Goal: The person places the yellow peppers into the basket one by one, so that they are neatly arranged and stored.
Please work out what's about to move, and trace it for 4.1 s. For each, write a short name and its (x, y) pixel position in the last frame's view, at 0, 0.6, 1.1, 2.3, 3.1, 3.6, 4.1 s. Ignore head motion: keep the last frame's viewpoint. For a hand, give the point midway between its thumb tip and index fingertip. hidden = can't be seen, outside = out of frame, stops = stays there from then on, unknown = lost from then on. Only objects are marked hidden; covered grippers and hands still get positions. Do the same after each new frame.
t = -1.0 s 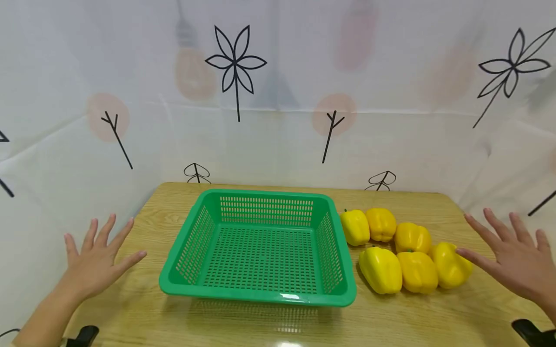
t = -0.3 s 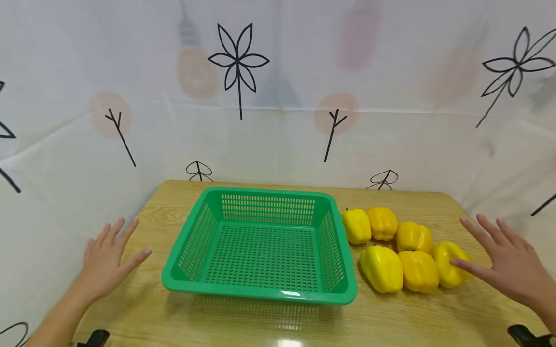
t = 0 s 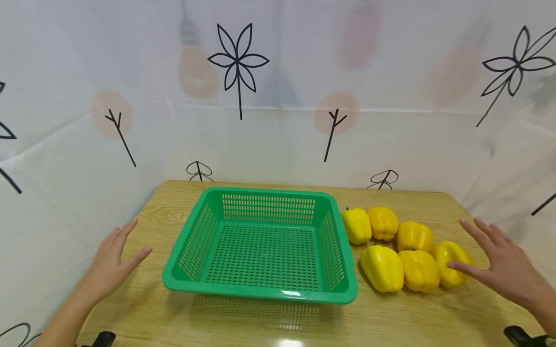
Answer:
yellow bell pepper: (452, 264) (452, 264) (452, 264) (452, 262) (459, 249) (454, 238) (440, 232)
left hand: (148, 232) (162, 235) (178, 244) (186, 249) stops
right hand: (465, 241) (465, 245) (465, 250) (453, 265) (465, 251) (461, 240) (448, 235)

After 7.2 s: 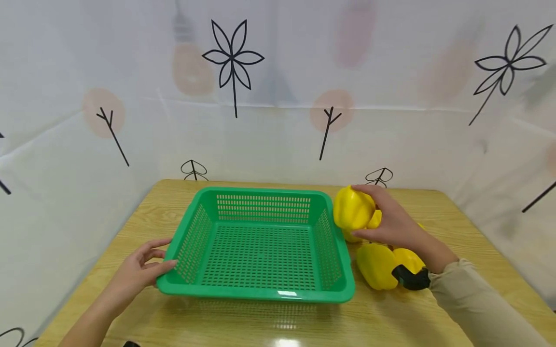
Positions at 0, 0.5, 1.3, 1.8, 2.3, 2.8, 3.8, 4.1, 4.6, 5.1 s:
yellow bell pepper: (354, 208) (342, 205) (320, 201) (305, 199) (289, 201) (270, 204) (239, 211) (231, 217) (228, 226) (222, 226)
right hand: (361, 210) (349, 207) (326, 204) (311, 202) (293, 204) (275, 207) (246, 213) (236, 220) (234, 227) (232, 222)

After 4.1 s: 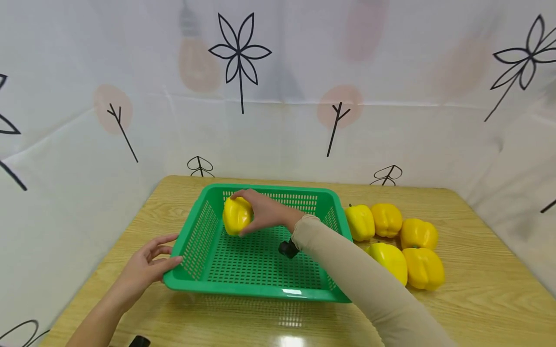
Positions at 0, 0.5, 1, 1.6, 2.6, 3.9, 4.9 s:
yellow bell pepper: (237, 215) (234, 224) stops
right hand: (242, 218) (240, 224) (238, 220) (248, 203) (271, 204) (347, 211) (387, 221)

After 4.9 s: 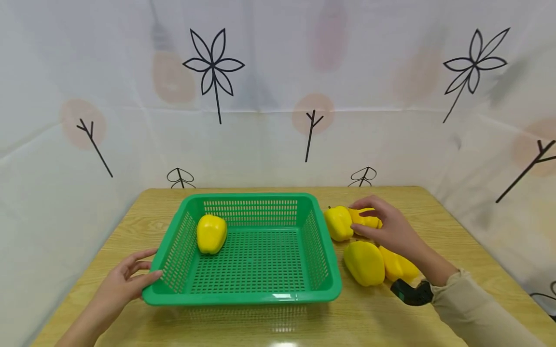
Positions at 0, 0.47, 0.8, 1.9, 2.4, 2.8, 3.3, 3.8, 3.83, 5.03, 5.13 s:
yellow bell pepper: (399, 264) (399, 264) (399, 264) (399, 264) (399, 264) (399, 264) (400, 263) (399, 262) (399, 262) (393, 245) (391, 244)
right hand: (360, 218) (371, 226) (376, 231) (392, 244) (398, 247) (400, 248) (402, 250) (403, 248) (403, 248) (401, 230) (400, 229)

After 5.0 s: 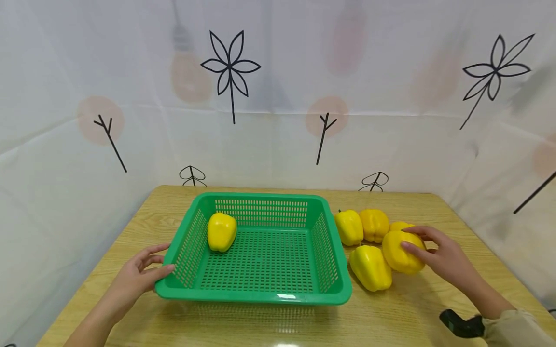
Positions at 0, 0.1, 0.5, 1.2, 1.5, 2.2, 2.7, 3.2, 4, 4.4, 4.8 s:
yellow bell pepper: (403, 252) (402, 251) (394, 244) (374, 230) (365, 225) (342, 218) (324, 213) (308, 210) (283, 211) (272, 213) (263, 218)
right hand: (413, 238) (411, 236) (403, 229) (383, 218) (374, 212) (351, 204) (332, 200) (315, 197) (288, 199) (276, 202) (266, 208)

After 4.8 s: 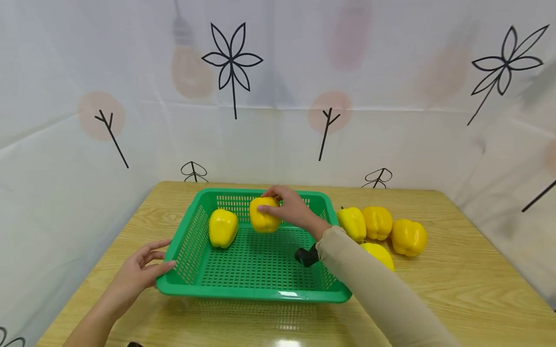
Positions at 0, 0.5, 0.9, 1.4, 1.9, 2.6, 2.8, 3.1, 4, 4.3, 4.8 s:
yellow bell pepper: (265, 215) (257, 228) (258, 232) (251, 231) stops
right hand: (268, 205) (260, 218) (263, 224) (258, 223) (261, 211) (268, 216) (273, 216) (287, 215) (325, 219) (335, 224) (350, 230)

